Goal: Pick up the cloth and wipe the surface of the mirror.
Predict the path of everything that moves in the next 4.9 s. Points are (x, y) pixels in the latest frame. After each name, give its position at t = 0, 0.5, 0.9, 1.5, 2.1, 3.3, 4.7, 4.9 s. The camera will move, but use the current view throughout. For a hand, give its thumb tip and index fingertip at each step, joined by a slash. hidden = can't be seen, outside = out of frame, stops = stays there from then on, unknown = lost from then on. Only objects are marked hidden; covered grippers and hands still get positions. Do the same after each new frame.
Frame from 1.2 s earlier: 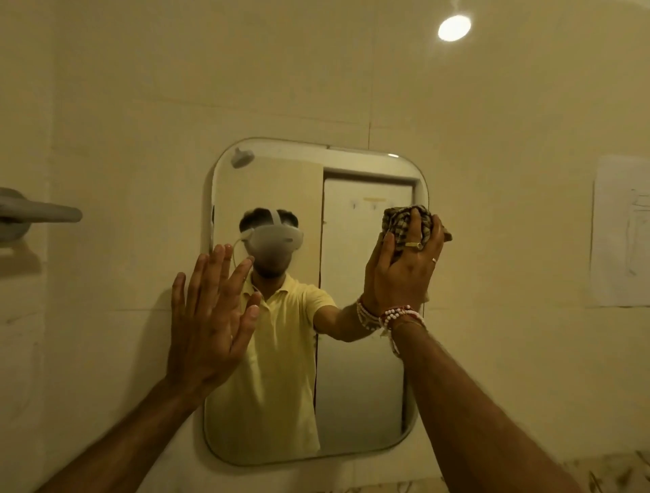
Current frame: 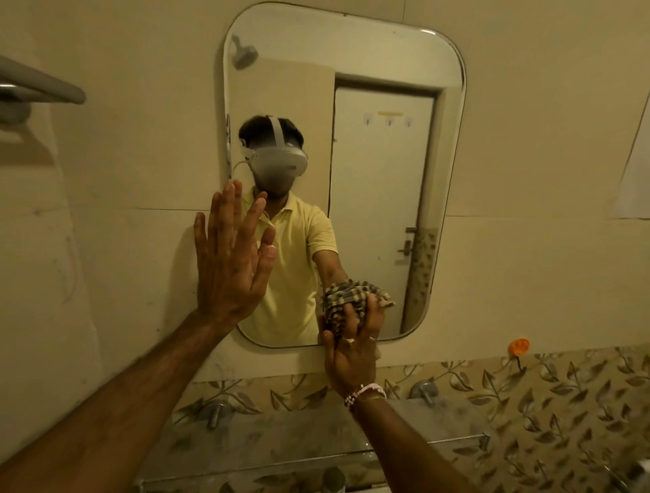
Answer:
checkered cloth: (353, 305) (267, 313) (250, 212) (251, 38) (451, 68) (334, 129) (382, 193) (436, 206)
left hand: (271, 243)/(256, 195) (232, 235)/(216, 192) (230, 204)/(213, 159) (235, 167)/(218, 125) (252, 171)/(235, 119) (252, 196)/(236, 148) (233, 208)/(214, 165) (227, 216)/(206, 173)
right hand: (329, 325)/(348, 299) (262, 346)/(243, 318) (231, 248)/(221, 203) (240, 71)/(235, 26) (429, 84)/(451, 51) (318, 161)/(327, 122) (365, 213)/(383, 183) (410, 212)/(438, 191)

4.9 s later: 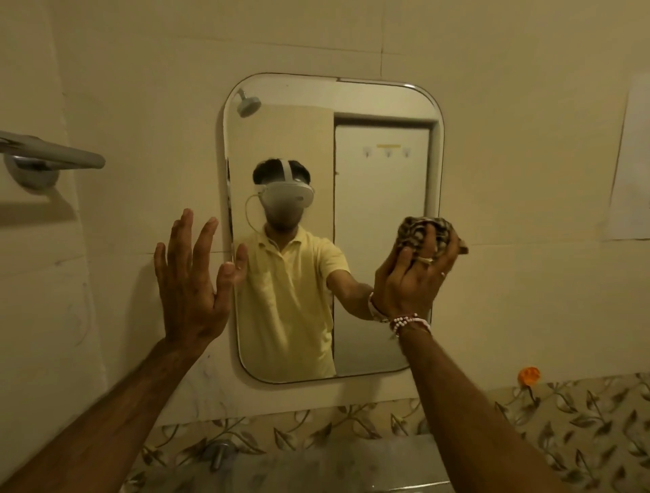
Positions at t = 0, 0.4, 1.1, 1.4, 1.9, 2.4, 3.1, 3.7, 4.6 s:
checkered cloth: (427, 238) (313, 255) (390, 282) (427, 289) (268, 331) (352, 340) (420, 340) (542, 390) outside
left hand: (226, 258)/(208, 220) (223, 263)/(206, 225) (255, 264)/(239, 224) (271, 265)/(254, 224) (252, 271)/(233, 232) (300, 294)/(286, 255) (368, 327)/(351, 289) (495, 380)/(487, 338) outside
right hand: (402, 244)/(427, 223) (275, 285)/(289, 249) (368, 302)/(383, 274) (398, 302)/(421, 279) (256, 370)/(238, 342) (340, 367)/(345, 337) (418, 361)/(422, 333) (532, 407)/(540, 376) outside

